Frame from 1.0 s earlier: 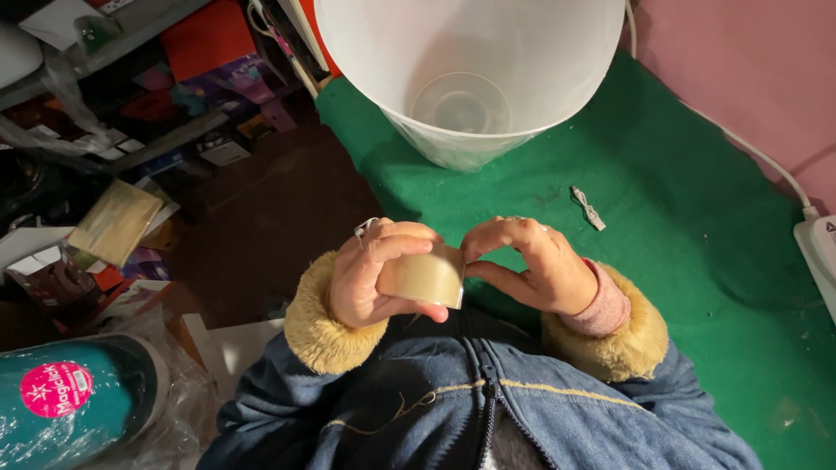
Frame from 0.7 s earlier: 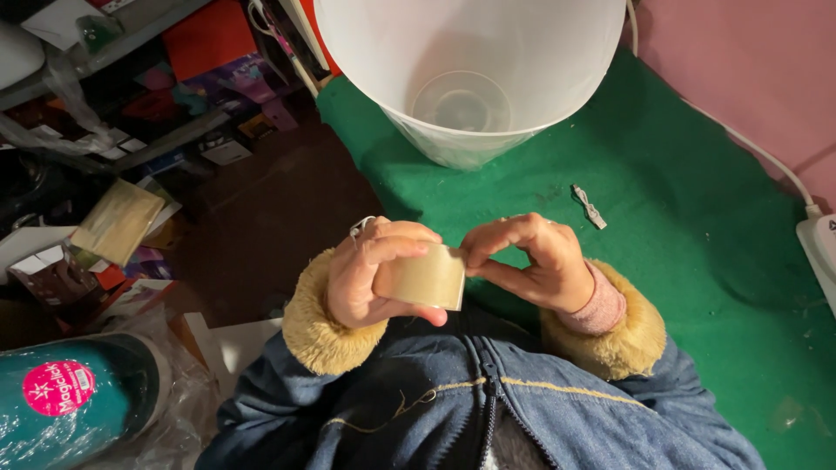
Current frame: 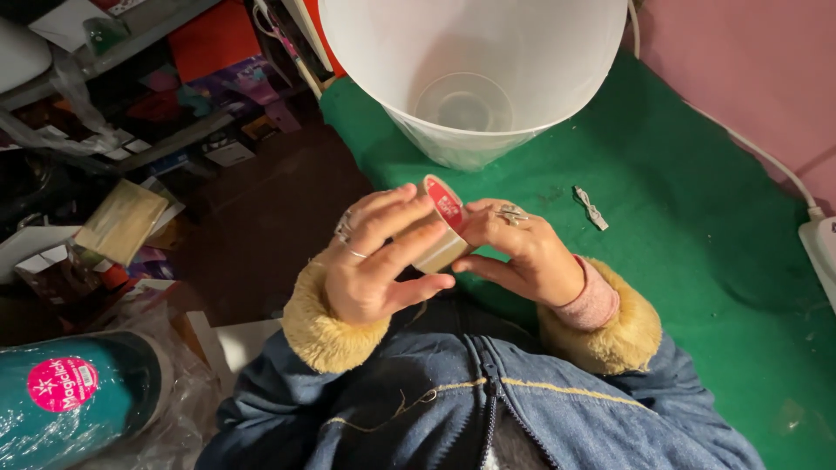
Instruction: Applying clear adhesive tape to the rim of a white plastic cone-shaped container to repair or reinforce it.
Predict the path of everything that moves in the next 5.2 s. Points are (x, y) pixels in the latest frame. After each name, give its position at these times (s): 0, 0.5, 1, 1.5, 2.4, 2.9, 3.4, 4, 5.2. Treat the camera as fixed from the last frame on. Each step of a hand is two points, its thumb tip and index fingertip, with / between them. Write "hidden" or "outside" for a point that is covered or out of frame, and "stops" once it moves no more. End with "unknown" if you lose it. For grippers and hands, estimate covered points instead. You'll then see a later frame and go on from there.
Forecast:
clear tape roll with red core: (436, 225) (438, 212) (446, 201) (451, 198) (455, 249) (449, 204) stops
left hand: (452, 276)/(439, 221) (454, 248)/(452, 230) (453, 250)/(417, 195) (448, 244)/(433, 208) (424, 244)/(442, 225) (451, 244)/(421, 183) (442, 233)/(421, 200) (435, 239)/(433, 216) (428, 244)/(425, 235)
right hand: (458, 271)/(457, 246) (457, 262)/(459, 240) (465, 246)/(468, 224) (464, 245)/(477, 228) (475, 250)/(464, 214) (455, 250)/(472, 228) (451, 257)/(466, 235) (445, 253)/(457, 239) (443, 253)/(452, 239)

